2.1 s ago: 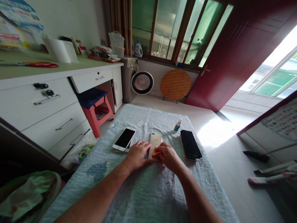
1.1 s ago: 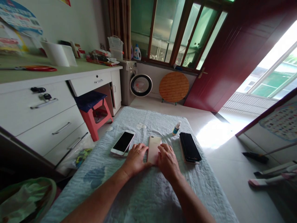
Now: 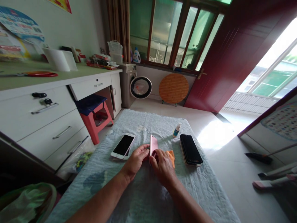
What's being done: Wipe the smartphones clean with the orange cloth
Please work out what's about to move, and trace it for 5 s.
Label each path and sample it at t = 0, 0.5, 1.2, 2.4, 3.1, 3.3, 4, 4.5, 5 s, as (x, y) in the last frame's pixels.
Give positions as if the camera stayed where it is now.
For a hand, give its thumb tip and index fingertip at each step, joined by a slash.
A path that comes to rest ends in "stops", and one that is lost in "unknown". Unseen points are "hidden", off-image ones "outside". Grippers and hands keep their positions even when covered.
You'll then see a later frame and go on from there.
rose-gold smartphone with white front: (154, 149) (159, 151) (153, 154) (189, 143) (191, 146) stops
orange cloth: (171, 157) (171, 157) (171, 157) (171, 157) (171, 157) (171, 157) (171, 157) (168, 162) (167, 162)
left hand: (151, 149)/(152, 145) (154, 157)/(156, 150) (148, 147)/(149, 149) (153, 153)/(153, 151) (154, 154)/(154, 152) (154, 154)/(154, 152) (156, 157)/(154, 153) (134, 143)/(129, 134) (131, 146)/(128, 138)
right hand: (152, 156)/(152, 156) (162, 154)/(158, 155) (164, 155)/(156, 154) (183, 144)/(191, 138) (187, 146)/(195, 142) (187, 146)/(195, 142) (186, 146)/(195, 142) (169, 151)/(168, 147) (166, 154)/(167, 153)

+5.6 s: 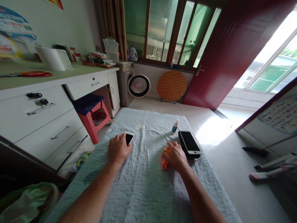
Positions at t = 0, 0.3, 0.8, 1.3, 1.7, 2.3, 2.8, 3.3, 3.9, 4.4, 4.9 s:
orange cloth: (166, 158) (166, 158) (166, 156) (161, 155) (159, 154) (164, 152) (160, 154) (157, 155) (154, 151) stops
white smartphone with black screen: (124, 142) (125, 142) (141, 151) (147, 157) (148, 156) (147, 156) (150, 160) (151, 163) (153, 156) stops
left hand: (128, 142)/(125, 134) (129, 142)/(126, 134) (145, 154)/(147, 141) (150, 165)/(152, 146) (147, 164)/(153, 144) (149, 162)/(148, 143) (149, 177)/(153, 151) (148, 181)/(154, 157) (157, 171)/(152, 152) (155, 172)/(152, 152) (158, 168)/(152, 151)
right hand: (165, 152)/(167, 148) (164, 153)/(166, 151) (168, 153)/(163, 144) (163, 154)/(158, 144) (161, 156)/(154, 146) (167, 149)/(166, 142) (160, 149)/(157, 149) (157, 151)/(153, 155) (156, 155)/(150, 153) (159, 155)/(152, 155) (158, 156)/(154, 158)

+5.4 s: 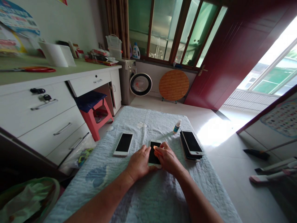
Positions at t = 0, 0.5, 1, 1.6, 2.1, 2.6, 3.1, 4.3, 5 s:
orange cloth: (156, 149) (152, 145) (154, 159) (153, 150) (150, 154) (156, 146) (160, 144) (158, 146) (156, 142)
left hand: (158, 168)/(152, 151) (157, 168)/(153, 146) (154, 166)/(150, 143) (155, 167)/(151, 144) (155, 166)/(151, 144) (154, 163)/(153, 151) (154, 163)/(154, 154) (153, 163)/(156, 158) (153, 163)/(156, 159)
right hand: (157, 152)/(154, 154) (153, 147)/(150, 149) (154, 157)/(147, 154) (153, 152)/(153, 154) (150, 157)/(148, 161) (159, 147)/(156, 149) (162, 147)/(160, 148) (160, 148)/(158, 151) (158, 145)/(154, 144)

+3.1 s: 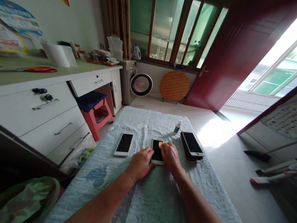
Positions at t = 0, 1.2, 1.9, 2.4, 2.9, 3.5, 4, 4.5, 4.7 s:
left hand: (155, 163)/(155, 155) (154, 163)/(156, 159) (153, 164)/(157, 160) (153, 164)/(157, 161) (154, 166)/(157, 163) (154, 166)/(157, 164) (155, 166)/(157, 164) (154, 166)/(158, 163) (154, 167)/(158, 162)
right hand: (163, 148)/(160, 148) (161, 148)/(158, 152) (158, 146)/(155, 145) stops

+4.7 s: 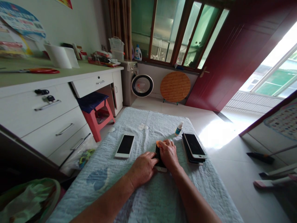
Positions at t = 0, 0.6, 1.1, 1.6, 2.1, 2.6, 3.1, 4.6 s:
right hand: (162, 147)/(157, 145) (161, 148)/(156, 148) (167, 148)/(164, 148) (166, 148)/(161, 147) (163, 147)/(158, 145) (163, 147)/(158, 146) (167, 149)/(163, 148) (162, 152)/(159, 153)

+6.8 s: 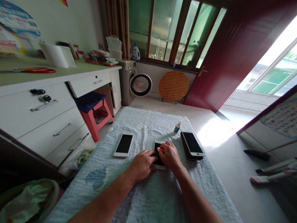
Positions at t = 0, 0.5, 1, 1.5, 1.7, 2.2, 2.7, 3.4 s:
orange cloth: (160, 149) (159, 146) (159, 147) (159, 149) (157, 155) (159, 149) (160, 143) (155, 142)
right hand: (162, 151)/(160, 152) (163, 149)/(158, 148) (162, 150)/(159, 150) (163, 151)/(160, 152) (160, 155)/(159, 159) (162, 151)/(158, 152) (163, 145)/(158, 144) (158, 141)/(153, 143)

